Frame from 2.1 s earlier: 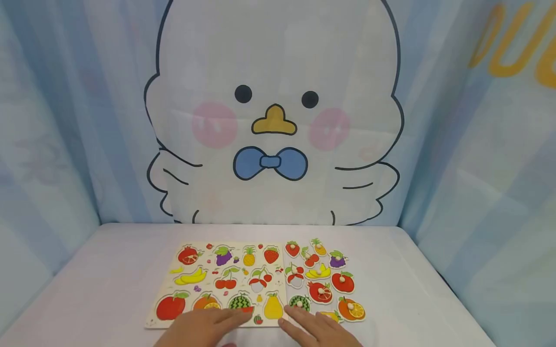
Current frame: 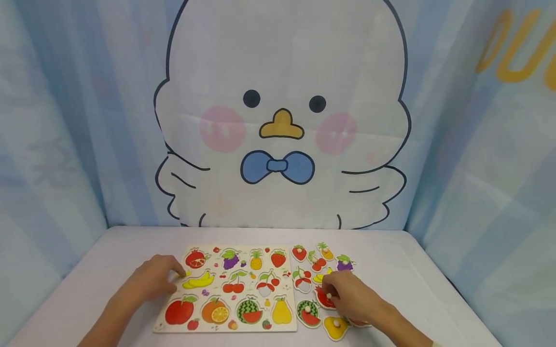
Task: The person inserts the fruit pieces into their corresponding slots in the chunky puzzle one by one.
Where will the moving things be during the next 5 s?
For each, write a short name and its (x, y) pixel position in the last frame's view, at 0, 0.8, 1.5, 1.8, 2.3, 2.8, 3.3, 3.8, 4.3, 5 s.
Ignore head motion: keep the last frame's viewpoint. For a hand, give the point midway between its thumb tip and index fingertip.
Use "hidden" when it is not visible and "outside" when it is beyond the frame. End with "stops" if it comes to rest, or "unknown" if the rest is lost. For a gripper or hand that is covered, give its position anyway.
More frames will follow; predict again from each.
red pomegranate puzzle piece: (328, 297) (309, 283) (268, 270) (252, 265) (233, 262) (215, 259) (203, 261) (195, 261) stops
right hand: (326, 297) (308, 282) (270, 269) (254, 264) (235, 260) (218, 257) (205, 259) (198, 259) stops

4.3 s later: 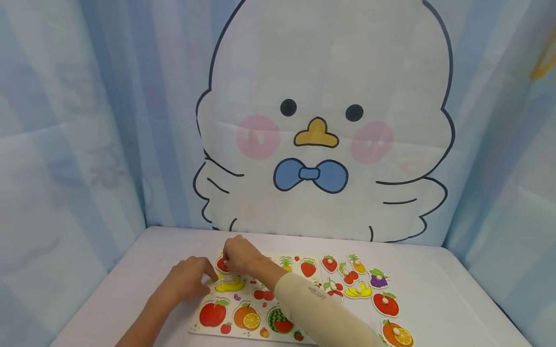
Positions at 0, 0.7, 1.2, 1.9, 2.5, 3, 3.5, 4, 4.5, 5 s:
right hand: (227, 263) (226, 261) (229, 261) (244, 257) (266, 260) (294, 259) (321, 263) (351, 268) (375, 274) (375, 275)

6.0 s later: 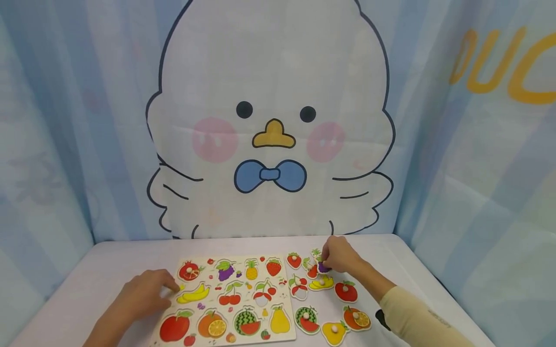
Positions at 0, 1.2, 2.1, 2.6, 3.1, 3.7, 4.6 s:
purple grape puzzle piece: (325, 265) (276, 268) (247, 270) (234, 271) (226, 272) stops
right hand: (322, 262) (276, 264) (247, 267) (235, 267) (226, 266) stops

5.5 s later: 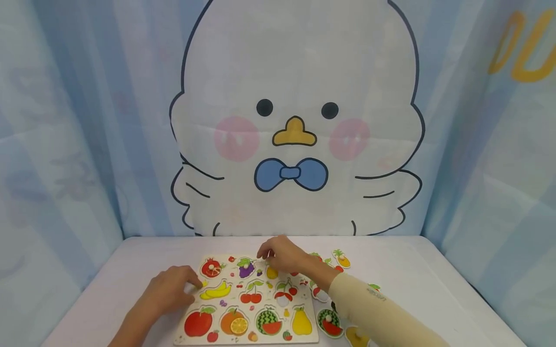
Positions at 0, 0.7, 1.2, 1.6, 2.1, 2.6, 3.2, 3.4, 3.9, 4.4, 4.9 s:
yellow pineapple puzzle piece: (342, 259) hidden hidden hidden (343, 260) (343, 259) (337, 256) (333, 255) (318, 257) (300, 263) (287, 268)
right hand: (264, 257) (301, 251) (323, 252) (335, 257) (340, 258) (340, 257) (334, 253) (331, 252) (316, 252) (299, 258) (285, 263)

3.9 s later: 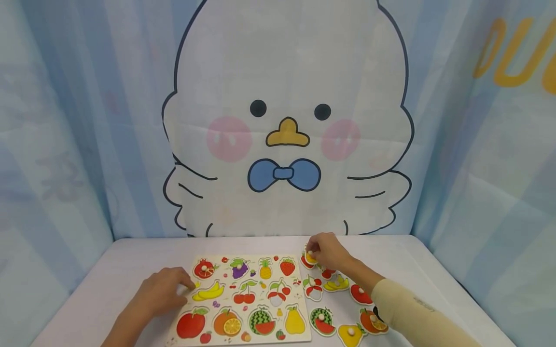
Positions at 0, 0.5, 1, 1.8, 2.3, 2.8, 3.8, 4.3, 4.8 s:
yellow pineapple puzzle piece: (311, 256) (293, 263) (281, 268) (268, 271) stops
right hand: (309, 252) (292, 258) (279, 263) (268, 264) (264, 265) (264, 267) (271, 259) (294, 256) (304, 259)

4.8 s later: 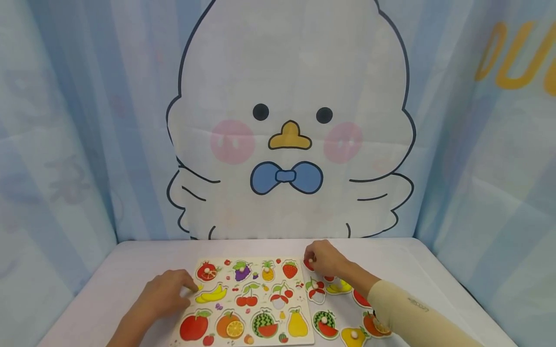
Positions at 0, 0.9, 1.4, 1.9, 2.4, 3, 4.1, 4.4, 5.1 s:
red strawberry puzzle piece: (310, 263) (310, 263) (303, 264) (294, 268) stops
right hand: (307, 261) (309, 259) (302, 258) (293, 263) (290, 265) (289, 266) (288, 266) (288, 266) (299, 263)

